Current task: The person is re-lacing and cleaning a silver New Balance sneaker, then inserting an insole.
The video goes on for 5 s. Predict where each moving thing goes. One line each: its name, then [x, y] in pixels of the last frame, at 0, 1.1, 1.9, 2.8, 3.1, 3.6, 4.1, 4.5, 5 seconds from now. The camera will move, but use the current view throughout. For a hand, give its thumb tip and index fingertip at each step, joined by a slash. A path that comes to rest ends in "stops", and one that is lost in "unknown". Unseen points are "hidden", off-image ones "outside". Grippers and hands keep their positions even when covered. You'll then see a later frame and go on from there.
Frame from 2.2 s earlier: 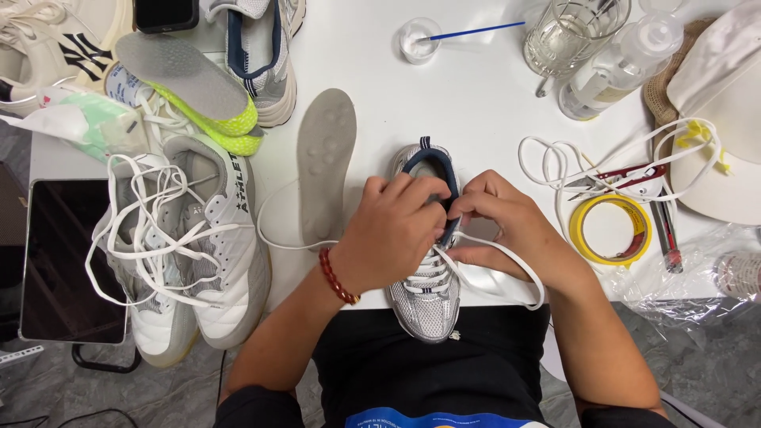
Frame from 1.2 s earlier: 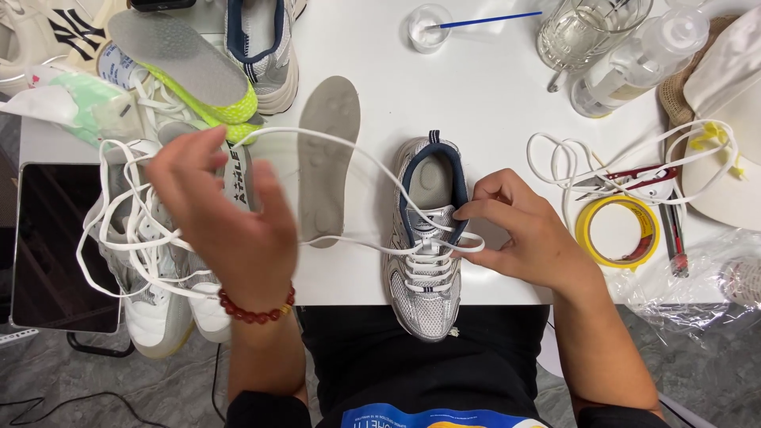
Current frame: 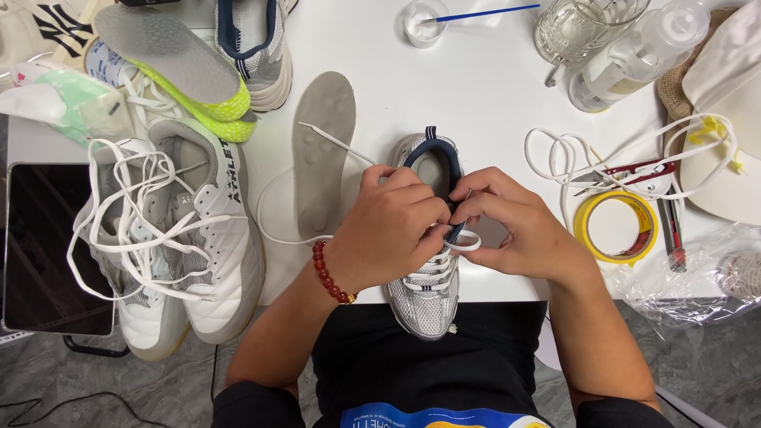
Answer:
silver New Balance sneaker: [427, 238] [429, 238] [427, 243] [457, 249] [443, 251] [424, 252] [424, 257] [425, 251] [416, 252]
white shoelace: [438, 252] [438, 253] [424, 245] [443, 239] [440, 249] [428, 256] [419, 261] [412, 263] [409, 278]
left hand: [447, 230]/[441, 226] [448, 233]/[441, 231] [408, 204]/[406, 206] [419, 214]/[416, 211] [400, 220]/[402, 216] [394, 267]/[386, 247] [363, 261]/[364, 260] [332, 270]/[326, 254] [351, 264]/[352, 235]
right hand: [459, 255]/[458, 223] [455, 260]/[458, 224] [445, 254]/[456, 234] [442, 242]/[465, 232] [446, 232]/[456, 227] [450, 209]/[454, 205] [430, 265]/[433, 234] [432, 270]/[436, 249] [448, 289]/[456, 284]

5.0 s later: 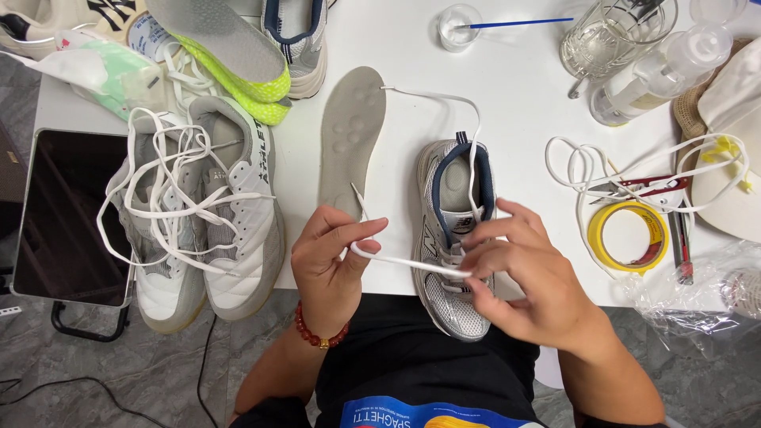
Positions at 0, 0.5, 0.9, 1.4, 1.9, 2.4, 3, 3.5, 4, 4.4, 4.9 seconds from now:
silver New Balance sneaker: [455, 238] [455, 238] [455, 238] [455, 238] [455, 238] [455, 238] [455, 238] [469, 240] [485, 236] [488, 238] [492, 244]
white shoelace: [434, 267] [434, 254] [390, 278] [422, 297] [433, 299] [399, 322] [378, 314] [430, 294] [452, 272] [451, 269] [462, 274]
left hand: [379, 249]/[380, 222] [340, 269]/[363, 250] [355, 292]/[379, 268] [384, 232]/[384, 219] [374, 203]/[372, 189] [385, 209]/[388, 202] [420, 234]/[411, 233] [439, 238]/[422, 243] [441, 242]/[426, 242] [438, 241]/[429, 236] [444, 241]/[440, 232]
right hand: [470, 281]/[480, 275] [519, 234]/[523, 203] [420, 316]/[422, 270] [455, 346]/[451, 332] [472, 367]/[472, 354] outside/[426, 411] [428, 417]/[403, 390] [470, 248]/[471, 232] [460, 248]/[455, 233] stops

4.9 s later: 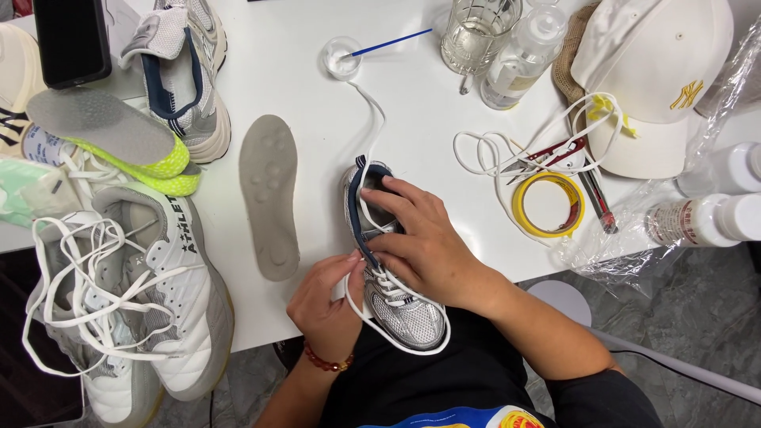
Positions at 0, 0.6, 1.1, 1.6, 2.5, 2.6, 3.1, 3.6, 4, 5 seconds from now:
silver New Balance sneaker: [390, 256] [384, 262] [373, 264] [370, 261] [368, 265] [366, 265] [374, 273] [363, 274] stops
white shoelace: [388, 288] [389, 264] [404, 265] [398, 266] [381, 269] [381, 269] [388, 270] [375, 271] [378, 256] [375, 256]
left hand: [365, 262]/[355, 255] [373, 261]/[362, 248] [371, 270]/[364, 255] [356, 265]/[360, 255] [346, 263]/[357, 258] [347, 265]/[357, 259] [357, 268]/[369, 240] [385, 268]/[372, 261] [415, 286]/[380, 253] [403, 295]/[369, 240]
right hand: [377, 261]/[372, 249] [433, 223]/[433, 212] [628, 139]/[627, 118] unknown

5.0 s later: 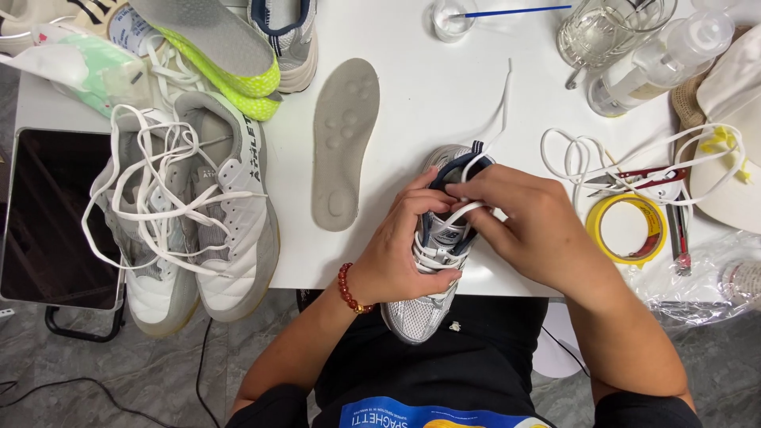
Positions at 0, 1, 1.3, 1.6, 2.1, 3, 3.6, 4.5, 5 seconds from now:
silver New Balance sneaker: [436, 244] [435, 246] [437, 244] [445, 238] [433, 249] [436, 253] [417, 251] [425, 248] [423, 256]
white shoelace: [449, 226] [455, 230] [457, 228] [452, 230] [455, 257] [494, 231] [453, 232] [448, 202] [450, 189]
left hand: [458, 274]/[445, 208] [448, 258]/[442, 215] [449, 226]/[448, 205] [441, 297]/[412, 207] [421, 277]/[443, 216] [467, 264]/[455, 253] [473, 191]/[473, 181] [476, 104]/[464, 116] [473, 87]/[460, 96]
right hand: [469, 211]/[454, 190] [490, 229]/[480, 215] [469, 251]/[464, 220] [461, 257]/[463, 233] [495, 276]/[466, 233] [550, 205]/[513, 155] [427, 278]/[429, 253] [445, 266]/[425, 241] [445, 274]/[424, 264]

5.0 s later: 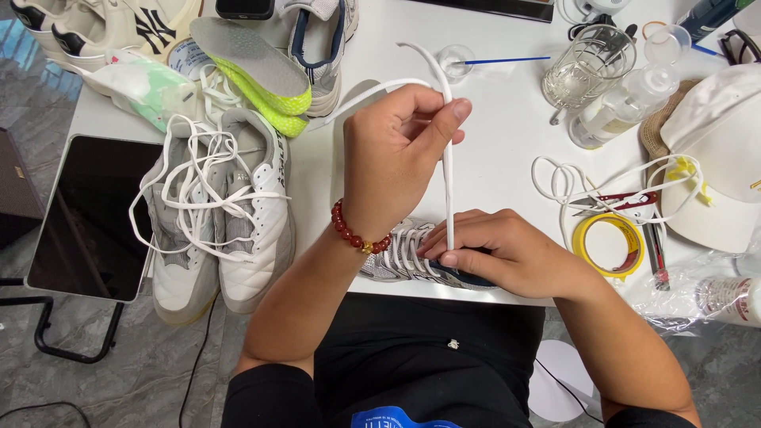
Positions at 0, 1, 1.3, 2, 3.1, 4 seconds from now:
white shoelace: [448, 184] [448, 219] [443, 231] [447, 261] [437, 264] [419, 267]
left hand: [462, 107]/[454, 117] [453, 258]/[465, 262] [445, 248]/[463, 251] [441, 280]/[471, 246] [432, 270]/[436, 262] [344, 314]/[346, 317]
right hand: [445, 264]/[427, 257] [475, 185]/[472, 138] [462, 230]/[438, 212] [438, 335]/[462, 335] [472, 255]/[465, 240] [447, 277]/[437, 217]

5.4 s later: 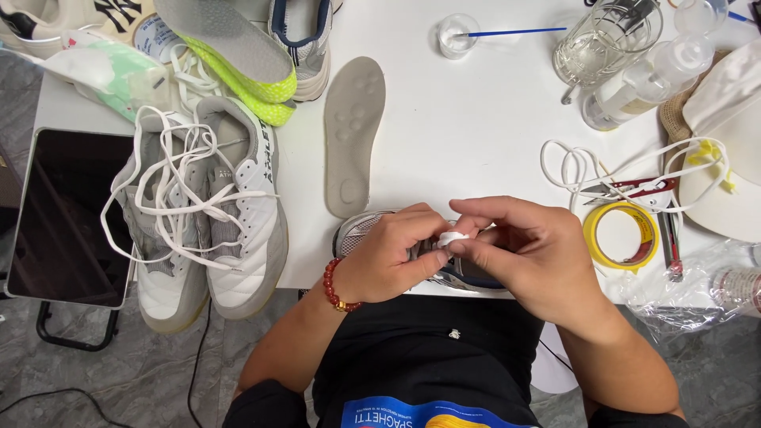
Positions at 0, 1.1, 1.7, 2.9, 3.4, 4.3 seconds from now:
silver New Balance sneaker: [428, 252] [434, 249] [434, 248] [434, 241] [423, 241] [447, 227]
white shoelace: [449, 240] [481, 251] [476, 240] [443, 237] [408, 242] [445, 264]
left hand: [447, 260]/[450, 245] [424, 260]/[458, 255] [429, 252]/[451, 249] [439, 249]/[445, 240] [405, 279]/[406, 212] [421, 314]/[394, 298]
right hand: [468, 249]/[460, 204] [537, 264]/[531, 247] [523, 260]/[502, 232] [455, 289]/[444, 252] [422, 279]/[443, 267] [483, 277]/[490, 252]

